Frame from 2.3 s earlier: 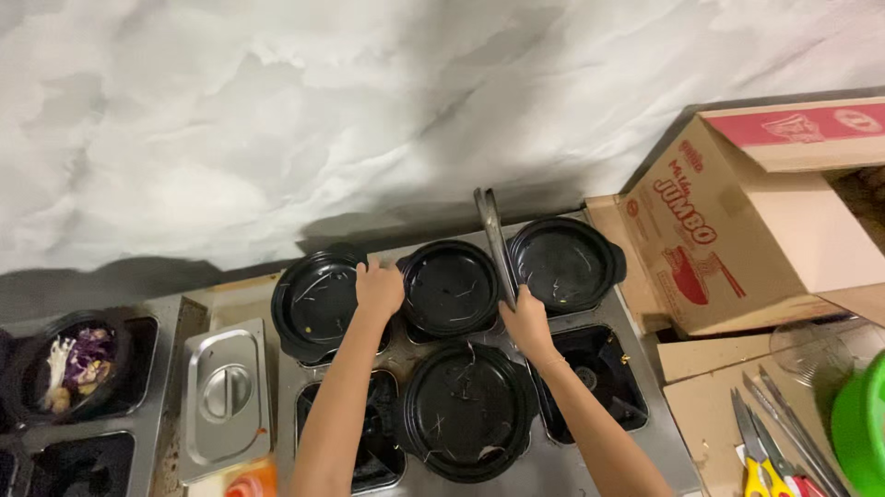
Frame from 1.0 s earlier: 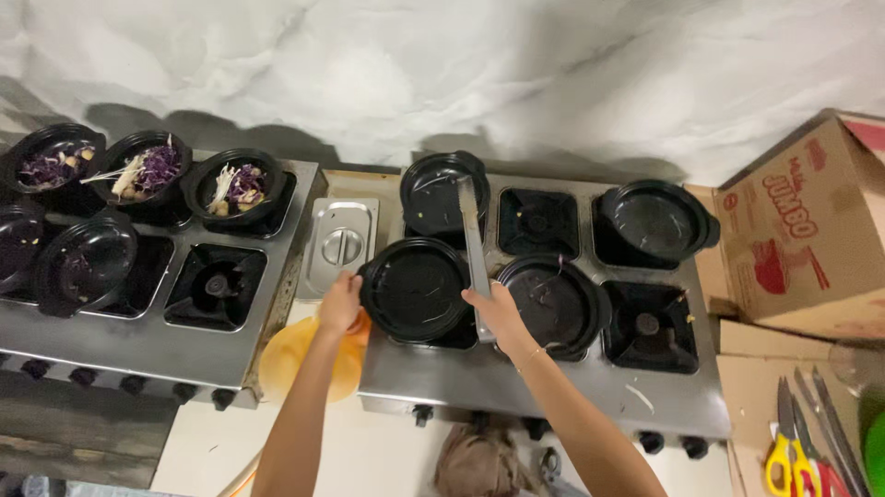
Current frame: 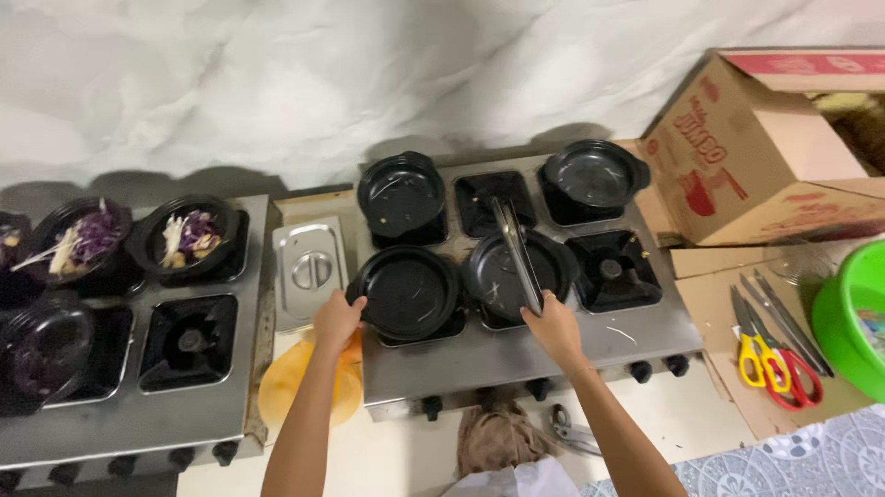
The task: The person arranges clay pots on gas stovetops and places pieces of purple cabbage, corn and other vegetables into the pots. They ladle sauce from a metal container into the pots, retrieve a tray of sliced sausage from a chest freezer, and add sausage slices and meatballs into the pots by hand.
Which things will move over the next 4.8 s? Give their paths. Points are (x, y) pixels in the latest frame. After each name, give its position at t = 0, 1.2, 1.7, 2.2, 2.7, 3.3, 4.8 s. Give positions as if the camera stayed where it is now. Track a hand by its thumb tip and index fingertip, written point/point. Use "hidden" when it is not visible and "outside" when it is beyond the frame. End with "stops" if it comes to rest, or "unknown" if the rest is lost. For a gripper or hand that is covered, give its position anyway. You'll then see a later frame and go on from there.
metal tongs: (520, 258) (607, 268) (569, 283) (582, 266) (589, 219) (603, 265) hidden
black clay pot: (407, 293) (421, 278) (419, 279) (422, 288) stops
left hand: (368, 293)/(348, 297) (432, 315)/(433, 317) (431, 311)/(432, 311) (460, 317)/(472, 316) (512, 295)/(490, 282) (499, 254)/(489, 255) (436, 325)/(446, 315)
right hand: (521, 303)/(541, 289) (608, 316)/(618, 317) (581, 335)/(590, 328) (587, 310)/(600, 304) (585, 257)/(599, 247) (580, 294)/(603, 283) (623, 312)/(639, 298)

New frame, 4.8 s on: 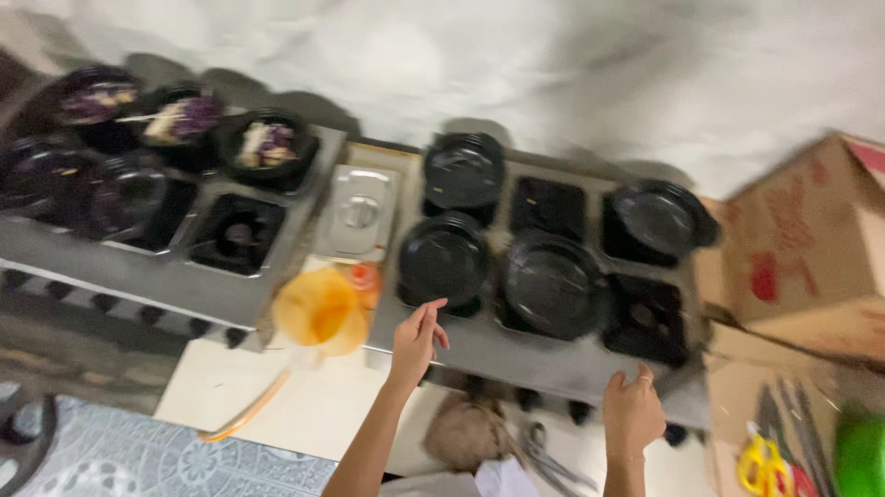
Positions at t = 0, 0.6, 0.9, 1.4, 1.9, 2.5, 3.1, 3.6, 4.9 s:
black clay pot: (267, 146) (267, 146) (267, 146) (260, 153) (260, 185) (367, 406) (459, 390) stops
shredded purple cabbage: (278, 141) (278, 141) (278, 141) (278, 141) (278, 141) (278, 141) (278, 141) (455, 366) (529, 292)
left hand: (433, 308)/(447, 303) (167, 219)/(183, 206) (173, 145)/(178, 136) (193, 125)/(195, 124) (165, 166)/(179, 160) (279, 372)/(279, 376) (406, 390)/(404, 393) (409, 381)/(406, 387) (404, 379)/(404, 384)
right hand: (620, 370)/(643, 363) (235, 207)/(235, 201) (252, 163)/(252, 156) (276, 136)/(290, 131) (292, 175)/(304, 167) (429, 422)/(439, 408) (517, 379)/(524, 368) (451, 397)/(444, 356) (536, 309)/(531, 269)

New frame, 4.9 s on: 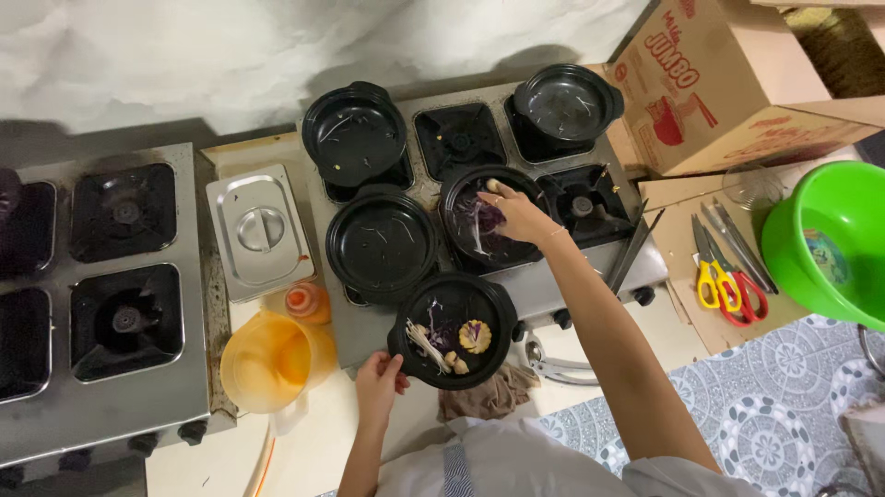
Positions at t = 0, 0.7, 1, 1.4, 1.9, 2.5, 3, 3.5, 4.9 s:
enoki mushroom bunch: (426, 345) (426, 346) (426, 347) (503, 231) (479, 237) stops
right hand: (494, 226)/(473, 188) (430, 355)/(414, 330) (435, 365)/(427, 352) (481, 212)/(479, 210) (484, 233)/(476, 221) (451, 366)/(455, 358) (450, 368)/(445, 361) (446, 377)/(449, 359) (505, 306)/(519, 297)

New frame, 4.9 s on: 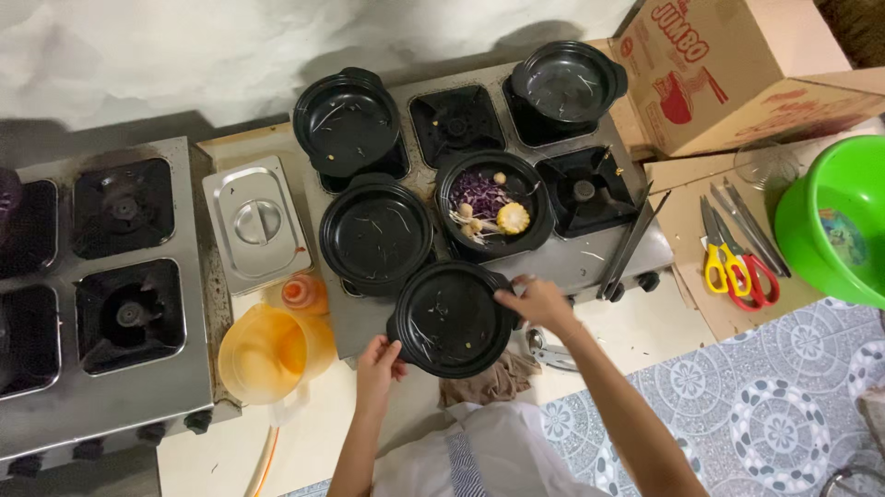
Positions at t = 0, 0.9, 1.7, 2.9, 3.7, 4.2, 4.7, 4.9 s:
black clay pot: (452, 319) (508, 206) (518, 154) (535, 153) (602, 145) (490, 154) (161, 252) (113, 292)
left hand: (397, 341)/(398, 347) (529, 195)/(543, 183) (561, 191)/(575, 167) (506, 179)/(511, 171) (489, 221)/(491, 207) (439, 279)/(430, 252) (139, 367)/(107, 353) (73, 412)/(59, 399)
right hand: (499, 296)/(515, 287) (562, 202)/(576, 185) (569, 171)/(590, 158) (581, 168)/(600, 148) (647, 174)/(689, 160) (537, 178)/(550, 157) (216, 233)/(225, 212) (140, 268)/(155, 241)

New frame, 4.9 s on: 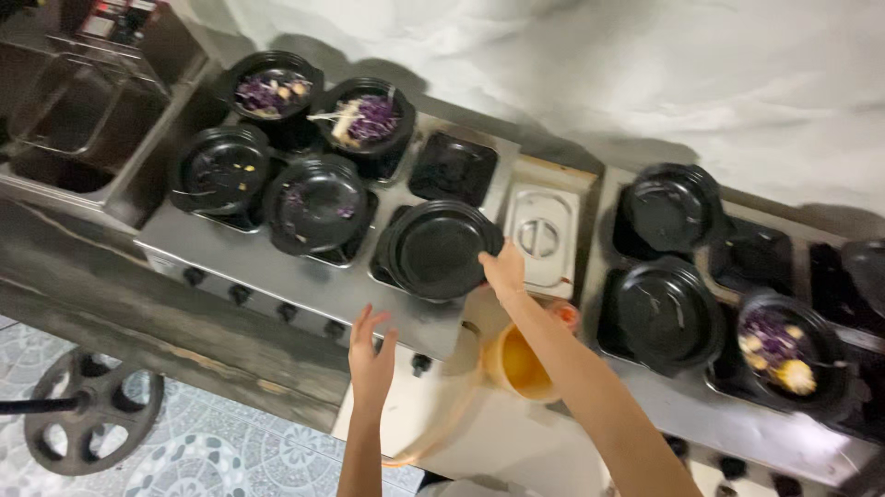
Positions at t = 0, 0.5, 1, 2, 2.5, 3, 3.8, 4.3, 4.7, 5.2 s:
black clay pot: (441, 250) (423, 250) (429, 243) (426, 265) stops
black clay pot: (364, 119) (364, 119) (364, 119) (374, 127) (443, 151) (635, 403) (678, 455) stops
shredded purple cabbage: (373, 117) (373, 117) (373, 117) (373, 117) (373, 117) (373, 117) (659, 426) (680, 414) (698, 403) (655, 325)
left hand: (392, 329)/(385, 311) (408, 317)/(407, 306) (421, 279)/(416, 264) (334, 209)/(333, 193) (358, 222)/(366, 202) (538, 405)/(548, 392) outside/(747, 475) (670, 471)/(699, 462) (756, 431)/(765, 425) (706, 364)/(709, 340)
right hand: (479, 247)/(496, 233) (452, 258)/(468, 245) (467, 249)/(478, 226) (382, 138)/(384, 138) (477, 188)/(481, 179) (673, 484)/(676, 463) outside outside/(720, 495) stops

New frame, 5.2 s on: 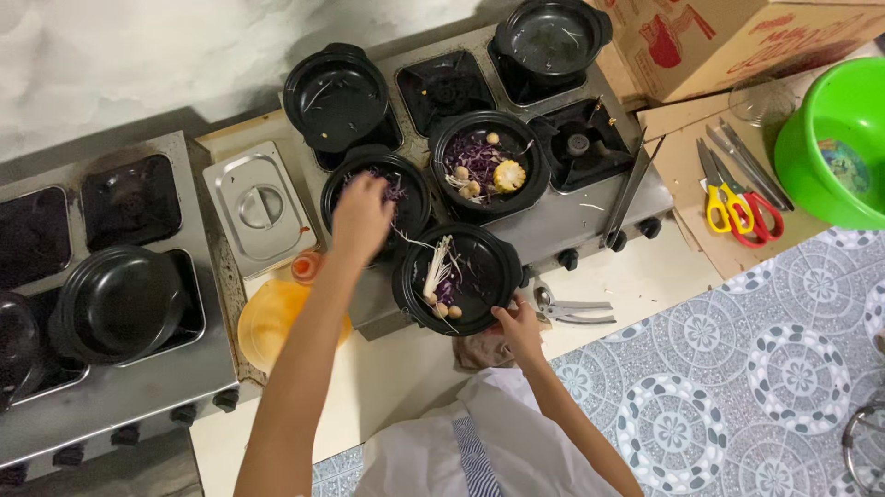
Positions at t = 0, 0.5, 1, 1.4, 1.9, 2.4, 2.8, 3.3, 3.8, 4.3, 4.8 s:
black clay pot: (458, 279) (458, 277) (417, 181) (388, 143) (373, 127) (356, 130) (348, 120) (366, 114) (393, 126) (177, 161) (65, 162)
shredded purple cabbage: (387, 191) (367, 187) stops
enoki mushroom bunch: (438, 266) hidden hidden hidden (407, 171) (394, 215) (388, 223) stops
left hand: (392, 204)/(383, 182) (466, 275)/(466, 255) (424, 173)/(436, 143) (401, 187)/(413, 168) (396, 183)/(396, 158) (380, 222)/(389, 193) (394, 173)/(393, 160) (381, 177)/(384, 152) (370, 230)/(362, 222) (189, 292)/(182, 279) (37, 316)/(32, 309)
right hand: (493, 304)/(498, 288) (487, 304)/(488, 296) (463, 213)/(474, 175) (434, 166)/(446, 123) (423, 153)/(436, 108) (415, 143)/(402, 98) (410, 138)/(401, 91) (425, 132)/(426, 83) (434, 143)/(436, 123) (227, 167)/(236, 166) (90, 165)/(113, 165)

